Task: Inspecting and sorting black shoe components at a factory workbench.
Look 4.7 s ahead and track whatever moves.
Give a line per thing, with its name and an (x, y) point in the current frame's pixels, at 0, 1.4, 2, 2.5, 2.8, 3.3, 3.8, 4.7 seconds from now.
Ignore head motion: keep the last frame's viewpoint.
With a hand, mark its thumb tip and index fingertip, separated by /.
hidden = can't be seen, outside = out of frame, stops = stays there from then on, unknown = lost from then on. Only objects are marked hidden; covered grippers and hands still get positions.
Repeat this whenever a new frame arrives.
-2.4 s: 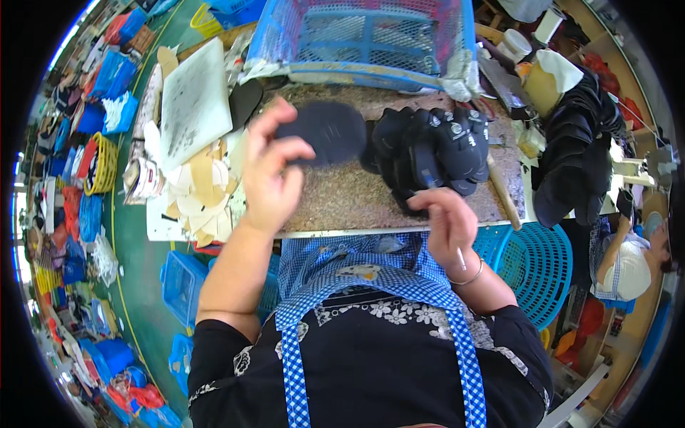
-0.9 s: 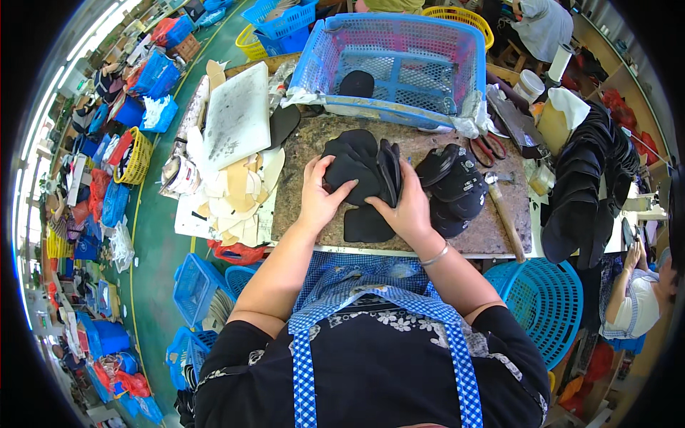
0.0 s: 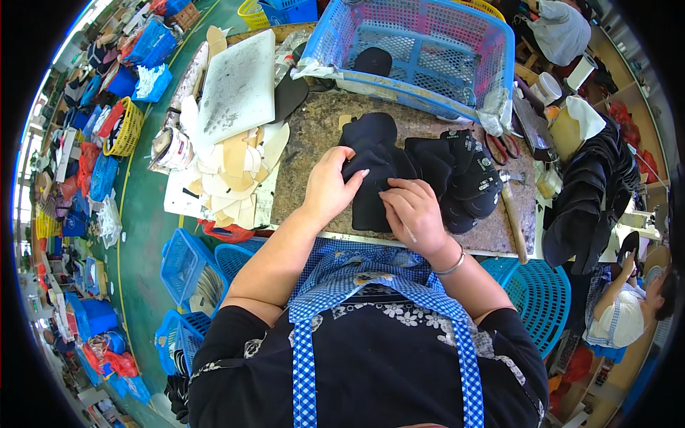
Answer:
thin silver marking pen: (409, 232) (470, 190) (423, 221) (411, 216) (411, 208) (405, 251) (431, 241) (415, 140)
bunch of plain black shoe pads: (377, 158) (359, 118) hidden hidden hidden hidden hidden hidden
flat black shoe pad: (370, 214) (370, 214) (370, 214) (370, 214) (370, 214) (371, 231) (373, 232) (383, 212)
left hand: (362, 172)/(351, 156) (344, 120)/(328, 99) (384, 171)/(376, 151) (366, 105)/(340, 92) (371, 186)/(356, 163) (373, 189)/(359, 164) (362, 214)/(355, 198) (373, 208)/(376, 191)
right hand: (389, 206)/(387, 200) (447, 175)/(440, 171) (408, 195)/(408, 190) (394, 194)/(394, 188) (396, 196)/(395, 192) (396, 243)/(396, 238) (408, 241)/(406, 238) (399, 139)/(400, 137)

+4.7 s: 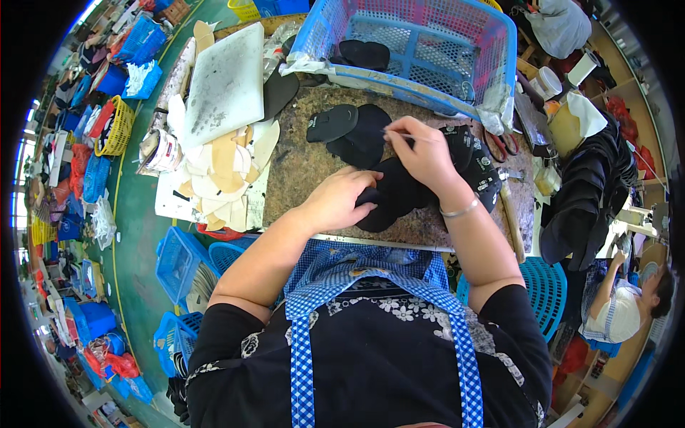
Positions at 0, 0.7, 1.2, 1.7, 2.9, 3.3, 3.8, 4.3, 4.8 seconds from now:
thin silver marking pen: (411, 137) (375, 151) (375, 157) (364, 134) hidden (429, 225) (428, 246) (438, 216) (433, 232)
left hand: (368, 207)/(370, 190) (374, 208)/(372, 191) (374, 209)/(373, 186) (375, 202)/(366, 179) (406, 115)/(400, 82) (394, 190)/(386, 169) (390, 192)/(380, 173) (365, 174)/(359, 169) (361, 171)/(354, 163)
right hand: (395, 136)/(395, 133) (369, 153)/(370, 149) (369, 156)/(367, 152) (358, 150)/(349, 118) (468, 158)/(463, 135) (426, 221)/(429, 217) (410, 228)/(412, 225) (421, 202)/(422, 200) (413, 220)/(416, 217)

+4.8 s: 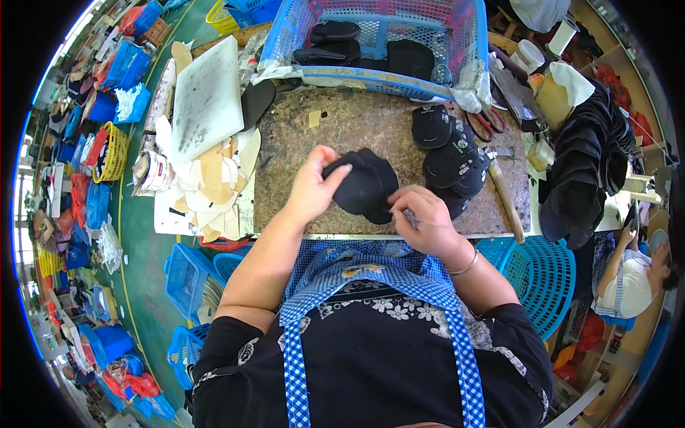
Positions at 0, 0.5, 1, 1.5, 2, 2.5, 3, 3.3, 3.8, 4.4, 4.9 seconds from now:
thin silver marking pen: (422, 220) (414, 232) (419, 231) (423, 230) (428, 228) (411, 210) (394, 191) (396, 190) (404, 217) (489, 194) (450, 234)
stack of printed black shoe pads: (453, 175) (453, 175) (453, 175) (449, 182) (376, 180) (381, 191) hidden hidden hidden hidden hidden
left hand: (344, 167)/(337, 160) (368, 195)/(364, 167) (392, 173)/(384, 135) (446, 218)/(434, 157) (370, 196)/(364, 155) (369, 197)/(377, 172) (357, 188)/(357, 159) (362, 197)/(361, 172) (360, 198)/(361, 172) (424, 236)/(445, 215) (419, 191)/(427, 162)
right hand: (401, 211)/(403, 207) (396, 214)/(397, 209) (498, 179)/(497, 170) (455, 188)/(471, 171) (410, 214)/(405, 208) (393, 226)/(391, 222) (377, 181)/(379, 175) (380, 184)/(382, 180) (390, 212)/(390, 209) (493, 192)/(489, 186) (432, 215)/(435, 212)

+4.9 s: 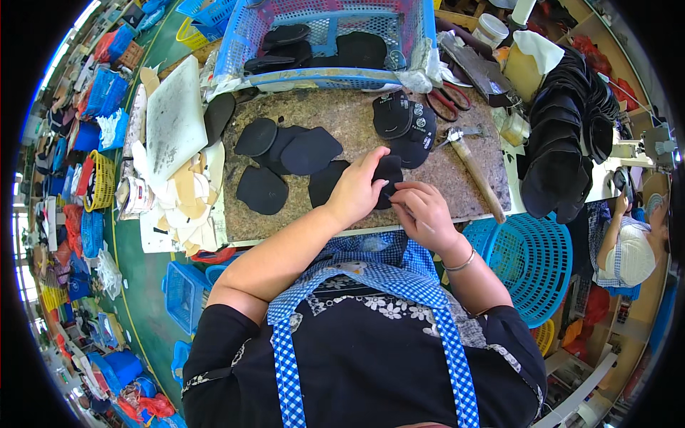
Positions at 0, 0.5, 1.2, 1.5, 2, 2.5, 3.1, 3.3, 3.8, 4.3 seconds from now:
thin silver marking pen: (421, 223) hidden hidden hidden hidden (427, 217) (418, 209) (423, 210) (405, 219) (456, 196)
small stack of printed black shoe pads: (404, 125) (404, 125) (398, 118) (408, 139) (402, 164) (404, 166) hidden hidden hidden hidden
left hand: (385, 183)/(388, 151) (365, 168)/(358, 133) (402, 155)/(395, 117) (415, 171)/(390, 123) (393, 173)/(392, 128) (386, 176)/(392, 142) (366, 167)/(367, 138) (379, 180)/(386, 152) (341, 162)/(345, 141) (371, 194)/(379, 171)
right hand: (400, 205)/(401, 201) (420, 184)/(417, 179) (418, 112)/(419, 102) (420, 112)/(427, 108) (424, 183)/(418, 168) (408, 198)/(408, 192) (402, 193)/(405, 188) (405, 195)/(408, 191) (397, 211)/(398, 206) (422, 192)/(422, 187)

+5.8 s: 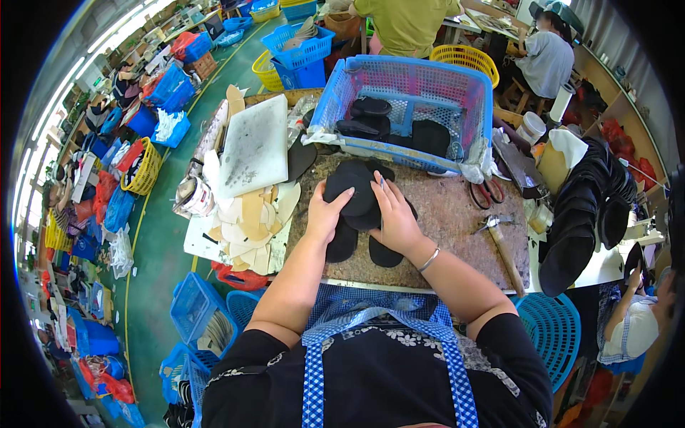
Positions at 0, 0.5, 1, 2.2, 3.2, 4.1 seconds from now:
blue basket with pink mesh lining: (405, 112) (405, 112) (405, 112) (456, 121) outside (484, 399)
pile of black shoe pads: (359, 195) (361, 127) (381, 118) (426, 121) outside (481, 392)
left hand: (350, 192)/(334, 180) (359, 126)/(340, 104) (348, 247)/(340, 221) (375, 193)/(363, 171) (448, 255)/(456, 245) (425, 269)/(432, 265)
right hand: (374, 229)/(376, 183) (404, 147)/(394, 108) (392, 253)/(398, 232) (521, 183)/(519, 180) outside (466, 376)/(463, 372)

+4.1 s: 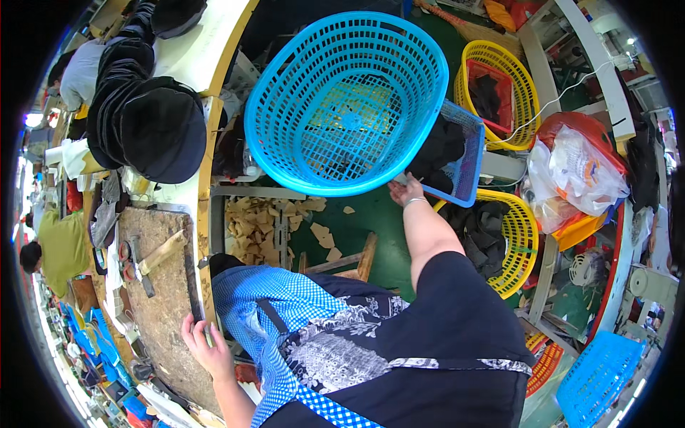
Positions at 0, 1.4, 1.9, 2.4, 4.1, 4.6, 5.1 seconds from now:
bunch of black and white shoe pieces: hidden hidden outside outside (155, 415) outside (108, 379)
left hand: (210, 327)/(204, 323) (280, 382)/(270, 385) outside outside (160, 416)/(166, 408) outside (115, 367)/(114, 360)
right hand: (409, 174)/(404, 176) (307, 95)/(301, 90) (148, 340)/(142, 341) (148, 323)/(140, 327) (155, 412)/(124, 408) (135, 407)/(125, 417) (101, 331)/(82, 342)

